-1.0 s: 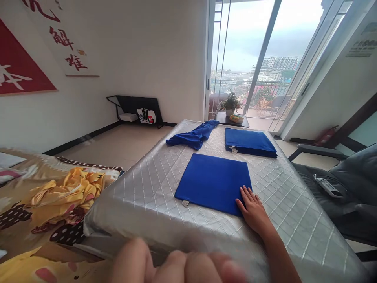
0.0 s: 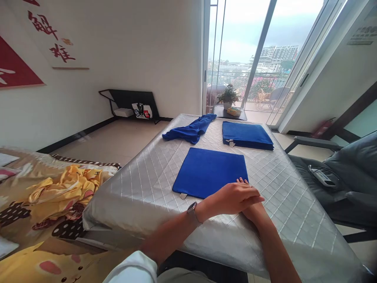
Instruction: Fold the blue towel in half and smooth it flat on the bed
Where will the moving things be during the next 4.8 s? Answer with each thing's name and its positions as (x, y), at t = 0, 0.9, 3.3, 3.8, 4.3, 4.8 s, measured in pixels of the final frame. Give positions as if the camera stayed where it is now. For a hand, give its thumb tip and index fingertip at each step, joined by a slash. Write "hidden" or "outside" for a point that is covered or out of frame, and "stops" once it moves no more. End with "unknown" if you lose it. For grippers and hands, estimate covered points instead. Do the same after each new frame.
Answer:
left hand: (263, 200)/(260, 200) (245, 196)/(247, 193) (257, 206)/(266, 187) (260, 213)/(269, 192) (277, 236)/(292, 215) (200, 189)/(198, 175)

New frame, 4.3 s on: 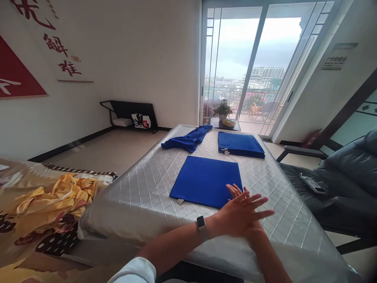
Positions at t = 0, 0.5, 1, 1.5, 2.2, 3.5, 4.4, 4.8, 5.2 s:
left hand: (267, 237)/(279, 215) (196, 195)/(195, 182) (193, 197)/(189, 182) (246, 209)/(242, 191) (194, 196)/(188, 180) (195, 199)/(187, 180) (244, 187)/(241, 175) (224, 183)/(219, 172) (196, 171)/(189, 164)
right hand: (229, 201)/(225, 186) (228, 202)/(232, 191) (231, 204)/(236, 192) (237, 208)/(234, 195) (233, 205)/(236, 193) (227, 181)/(233, 174) (231, 187)/(231, 176) (229, 182)/(233, 174) (229, 182)/(233, 174)

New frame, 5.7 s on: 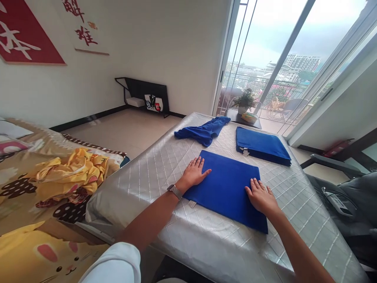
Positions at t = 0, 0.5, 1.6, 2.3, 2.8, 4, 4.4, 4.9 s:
left hand: (211, 170)/(203, 159) (210, 170)/(203, 159) (243, 170)/(237, 161) (226, 162)/(220, 155) (215, 158)/(207, 151) (213, 158)/(206, 150) (214, 158)/(206, 151) (233, 163)/(226, 155)
right hand: (247, 188)/(251, 180) (247, 170)/(252, 166) stops

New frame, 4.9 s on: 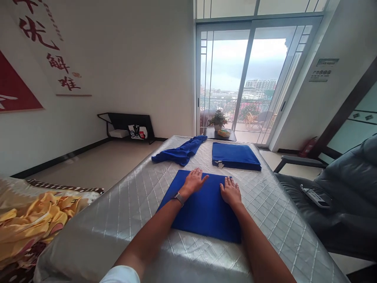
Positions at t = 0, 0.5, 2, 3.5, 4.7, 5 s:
left hand: (207, 176)/(202, 170) (225, 185)/(224, 178) (192, 175)/(187, 170) (192, 175)/(186, 169) (194, 177)/(189, 171) (191, 177)/(184, 171)

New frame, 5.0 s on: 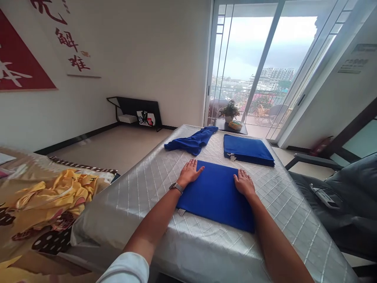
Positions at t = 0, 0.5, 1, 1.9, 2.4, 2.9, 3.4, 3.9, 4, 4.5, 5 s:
left hand: (204, 167)/(196, 161) (204, 167)/(197, 160) (204, 167)/(196, 160) (205, 165)/(196, 160) (251, 185)/(247, 177) (243, 185)/(241, 177) (205, 176)/(202, 167) stops
right hand: (235, 175)/(239, 170) (236, 176)/(240, 170) (233, 182)/(239, 176) (233, 182)/(238, 176) (232, 189)/(235, 176) (234, 186)/(236, 176) (233, 182)/(238, 176) (233, 183)/(238, 176) unknown

